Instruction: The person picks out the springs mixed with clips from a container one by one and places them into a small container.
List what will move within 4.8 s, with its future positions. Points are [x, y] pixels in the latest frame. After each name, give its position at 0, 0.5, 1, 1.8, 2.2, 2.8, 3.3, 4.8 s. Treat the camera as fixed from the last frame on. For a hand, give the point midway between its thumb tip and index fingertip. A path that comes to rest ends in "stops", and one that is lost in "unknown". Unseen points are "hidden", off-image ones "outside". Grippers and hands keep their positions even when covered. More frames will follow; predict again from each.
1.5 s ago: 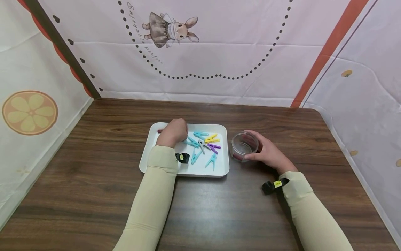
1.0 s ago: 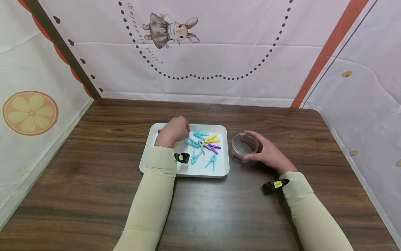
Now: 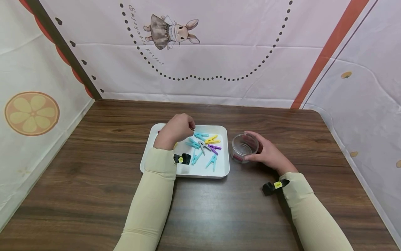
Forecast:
olive-brown spring: [193, 129] [196, 129] [199, 130] [204, 132] [207, 132] [210, 133] [213, 134] [226, 135]
left hand: [190, 131] [193, 130] [197, 132] [202, 133] [205, 133] [209, 135] [212, 136] [225, 137]

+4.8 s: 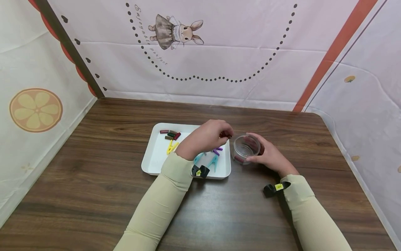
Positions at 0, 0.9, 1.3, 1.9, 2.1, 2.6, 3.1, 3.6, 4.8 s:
olive-brown spring: [228, 136] [235, 138] [237, 140] [240, 142] [241, 143] [243, 145] [244, 147] [246, 148] [252, 150]
left hand: [228, 138] [234, 140] [237, 142] [239, 143] [240, 145] [241, 147] [243, 148] stops

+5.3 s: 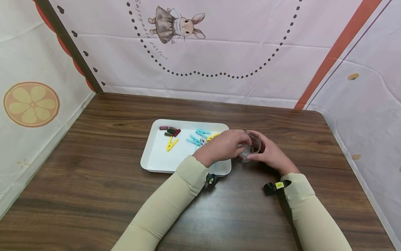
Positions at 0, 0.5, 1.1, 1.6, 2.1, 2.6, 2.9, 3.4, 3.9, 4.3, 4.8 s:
left hand: [245, 147] [244, 146] [243, 145] [239, 142] [234, 139] [230, 137] [226, 136] [222, 134] [218, 135] [215, 134] [211, 134]

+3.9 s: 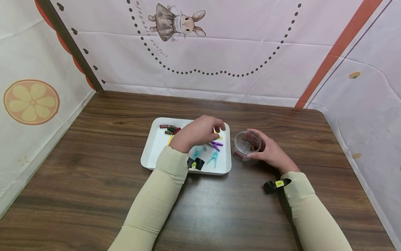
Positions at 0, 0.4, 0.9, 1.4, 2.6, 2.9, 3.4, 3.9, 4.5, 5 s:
left hand: [218, 133] [215, 133] [211, 132] [208, 132] [200, 129] [198, 129] [195, 127] [191, 125] [188, 125] [185, 126]

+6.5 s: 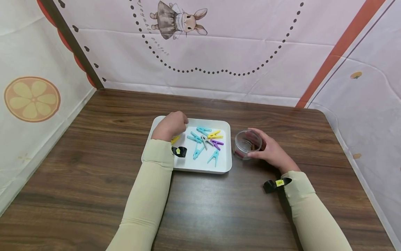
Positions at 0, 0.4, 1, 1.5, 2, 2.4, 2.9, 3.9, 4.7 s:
red spring: hidden hidden hidden hidden hidden [192, 122] [198, 118] [221, 122] [232, 127]
left hand: [182, 125] [181, 127] [178, 131] [176, 133] [181, 129] [189, 123] [196, 119] [220, 124] [231, 129]

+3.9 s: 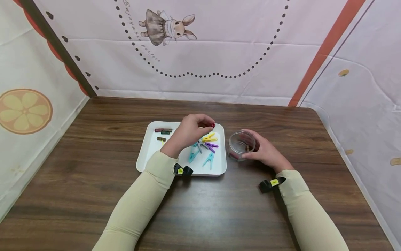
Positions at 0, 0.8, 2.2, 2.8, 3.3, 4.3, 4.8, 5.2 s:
red spring: [212, 125] [224, 130] [234, 136] [240, 140] [241, 141] hidden hidden [235, 142]
left hand: [211, 127] [223, 132] [234, 137] [239, 142] [239, 144] [238, 143] [236, 143] [232, 143]

